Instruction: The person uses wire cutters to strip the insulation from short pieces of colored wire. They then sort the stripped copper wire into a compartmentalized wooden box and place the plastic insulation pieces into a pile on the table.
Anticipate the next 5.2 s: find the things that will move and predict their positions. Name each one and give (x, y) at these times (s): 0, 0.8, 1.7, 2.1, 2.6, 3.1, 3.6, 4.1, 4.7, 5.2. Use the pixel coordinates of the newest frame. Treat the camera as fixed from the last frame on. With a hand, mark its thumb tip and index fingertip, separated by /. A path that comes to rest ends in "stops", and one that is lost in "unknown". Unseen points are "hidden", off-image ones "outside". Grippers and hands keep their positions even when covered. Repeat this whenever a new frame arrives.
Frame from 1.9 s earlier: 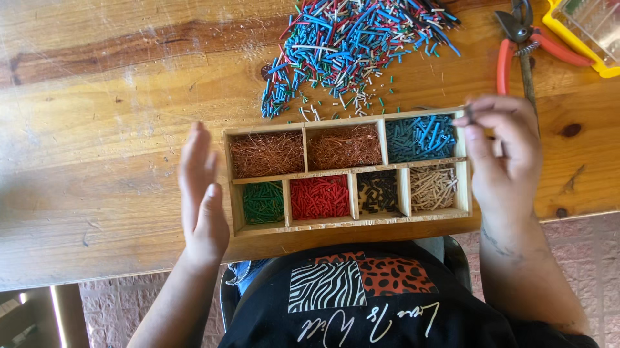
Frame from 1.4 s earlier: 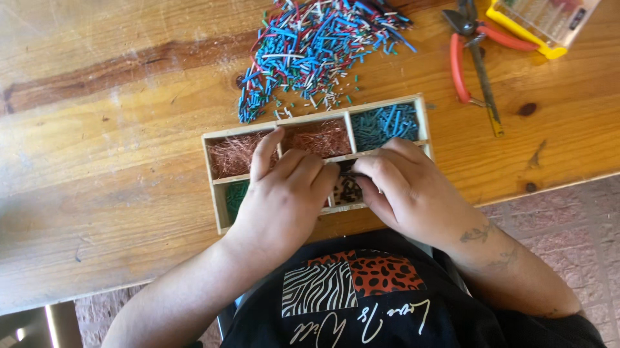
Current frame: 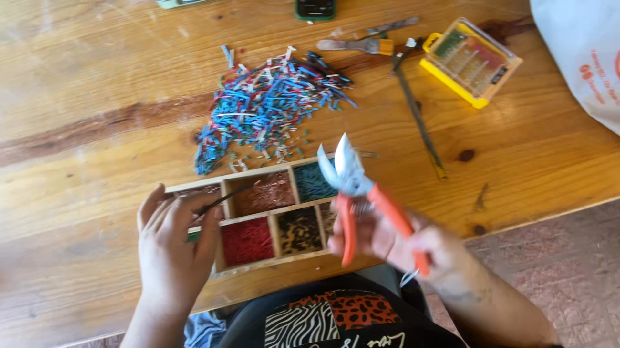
orange-handled cutters: (366, 196) (247, 247) (250, 242) (249, 243) (244, 244) (250, 241) (242, 244) (243, 248) (259, 243) (271, 238)
long black wire piece: (225, 198) (207, 221) (219, 217) (217, 212) (218, 210) (222, 209) (216, 207) (214, 212) (212, 206) (217, 210)
left hand: (214, 209)/(215, 199) (197, 226)/(197, 223) (203, 218)/(213, 217) (194, 213)/(207, 212) (213, 213)/(208, 217) (219, 209)/(212, 217) (211, 208)/(210, 210) (208, 214)/(201, 231) (210, 214)/(195, 242) (212, 216)/(196, 241)
right hand: (405, 243)/(349, 204) (274, 287)/(256, 257) (272, 278)/(267, 256) (271, 280)/(265, 250) (267, 287)/(258, 249) (266, 273)/(265, 250) (267, 277)/(254, 252) (264, 287)/(257, 250) (283, 281)/(277, 245) (301, 276)/(291, 228)

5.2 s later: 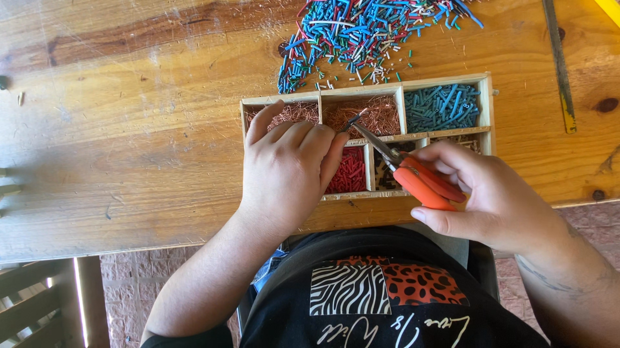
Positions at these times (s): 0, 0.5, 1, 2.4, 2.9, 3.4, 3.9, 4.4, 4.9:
orange-handled cutters: (402, 169) (401, 166) (399, 161) (475, 124) (489, 124) (525, 98) (556, 87) (437, 166) (407, 177)
long black wire piece: (349, 125) (351, 123) hidden (365, 146) (384, 90) (400, 42) (428, 49) (423, 42) (423, 42)
short black wire piece: hidden hidden hidden hidden hidden hidden hidden (379, 66) (353, 114)
left hand: (342, 130)/(318, 155) (348, 131)/(324, 152) (348, 137)/(375, 123) (367, 153)/(392, 133) (345, 107)/(358, 100) (395, 43)/(411, 40) (425, 37)/(439, 42) (374, 62)/(387, 57) (346, 113)/(351, 101)
right hand: (416, 218)/(408, 167) (412, 215)/(408, 166) (413, 213)/(409, 155) (462, 185)/(449, 101) (468, 179)/(471, 97) (494, 151)/(510, 69) (559, 137)/(508, 77) (464, 215)/(405, 167) (424, 220)/(383, 188)

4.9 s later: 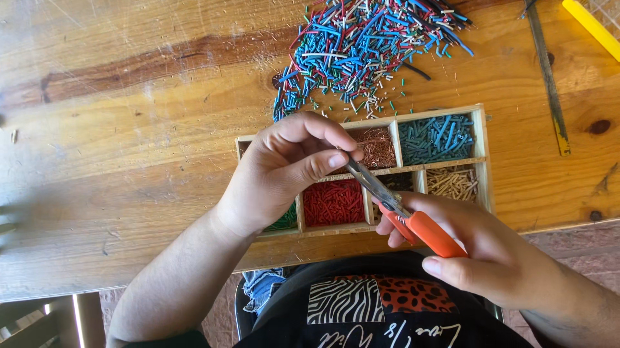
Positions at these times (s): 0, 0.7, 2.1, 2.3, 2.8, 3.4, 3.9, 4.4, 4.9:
orange-handled cutters: (407, 218) (405, 212) (409, 214) (409, 215) (408, 211) (407, 207) (406, 204) stops
left hand: (342, 160)/(348, 147) (348, 158)/(352, 147) (344, 160)/(349, 148) (343, 160)/(347, 150) (345, 158)/(350, 146) (345, 147)/(353, 139) (348, 151)/(356, 142) stops
right hand: (425, 265)/(383, 229) (421, 253)/(385, 213) (423, 258)/(391, 222) (421, 255)/(388, 220) (416, 247)/(399, 230) (417, 240)/(407, 237) (418, 243)/(385, 206) (416, 237)/(390, 211) (417, 238)/(387, 206)

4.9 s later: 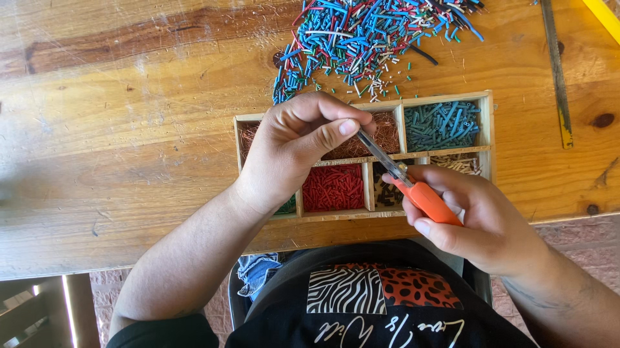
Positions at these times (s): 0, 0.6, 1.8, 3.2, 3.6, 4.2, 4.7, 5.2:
orange-handled cutters: (409, 187) (412, 187) (409, 189) (409, 185) (410, 178) (407, 168) (408, 171) (415, 157)
short black wire piece: (360, 130) (360, 128) (363, 132) (361, 131) (365, 125) (364, 117) (365, 119) (357, 121)
left hand: (355, 126)/(367, 120) (363, 142)/(368, 123) (371, 152)/(370, 128) (358, 127)/(364, 128) (362, 114)/(370, 117) (361, 104)/(356, 111) (358, 113)/(361, 113) (351, 112)/(348, 114)
right hand: (419, 223)/(389, 191) (428, 224)/(389, 196) (423, 220)/(384, 198) (421, 220)/(406, 216) (422, 218)/(395, 196) (410, 202)/(391, 161) (432, 195)/(392, 168) (413, 188)/(396, 180)

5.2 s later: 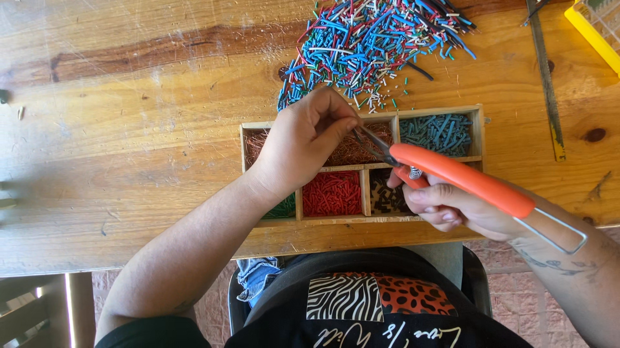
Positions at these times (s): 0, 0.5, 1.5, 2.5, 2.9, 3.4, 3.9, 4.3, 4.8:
orange-handled cutters: (412, 164) (454, 177) (506, 115) (514, 106) stops
metal tweezers: hidden hidden (473, 117) (469, 91) (397, 148) (385, 148) (386, 150) (380, 148) (377, 144)
left hand: (352, 121)/(349, 122) (346, 121)/(349, 123) (354, 119)/(359, 117) (350, 120)/(353, 118) (351, 125)/(350, 126) (352, 126)/(351, 128) (353, 128)/(351, 129) (352, 130)/(352, 130) (358, 136)/(356, 135)
right hand: (411, 195)/(395, 187) (454, 185)/(444, 175) (520, 117)/(518, 94) (484, 104)/(493, 94) (404, 155)/(396, 137) (395, 156)/(383, 137) (392, 156)/(383, 140) (390, 156)/(379, 141) (386, 153)/(376, 139)

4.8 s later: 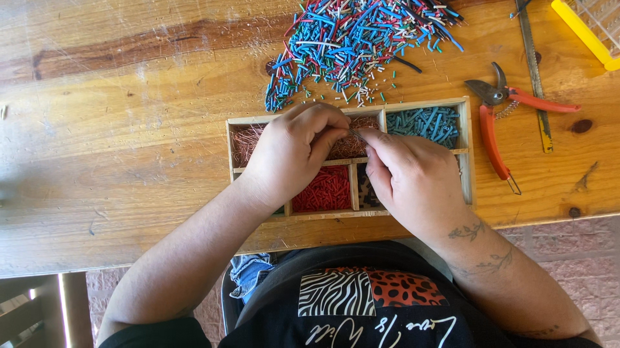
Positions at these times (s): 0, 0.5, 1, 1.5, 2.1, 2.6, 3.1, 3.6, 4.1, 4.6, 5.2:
metal tweezers: (364, 138) (365, 140) (365, 140) (396, 169) (404, 191) (477, 151) (500, 113) (463, 115) (498, 105) (383, 168) (377, 188)
long black wire piece: (409, 64) (409, 64) (409, 64) (409, 64) (409, 64) (409, 64) (409, 64) (413, 56) (387, 66) (340, 141) (346, 158)
short black wire piece: (351, 130) (347, 128) (361, 146) (374, 164) hidden hidden hidden hidden hidden hidden hidden
left hand: (344, 129)/(342, 129) (338, 124)/(338, 124) (334, 129)/(325, 128) (336, 127)/(339, 127) (340, 133)/(341, 123) (352, 133)/(366, 126) (401, 65)/(403, 55) (401, 58)/(409, 49) (378, 87)/(388, 75) (343, 153)/(343, 141) (337, 138)/(351, 144)
right hand: (372, 147)/(362, 133) (376, 148)/(365, 134) (381, 152)/(370, 134) (413, 180)/(400, 167) (418, 197)/(402, 185) (483, 160)/(477, 143) (491, 96)/(491, 94) (460, 115)/(472, 74) (491, 98)/(492, 83) (361, 171)/(366, 174) (346, 173)/(359, 193)

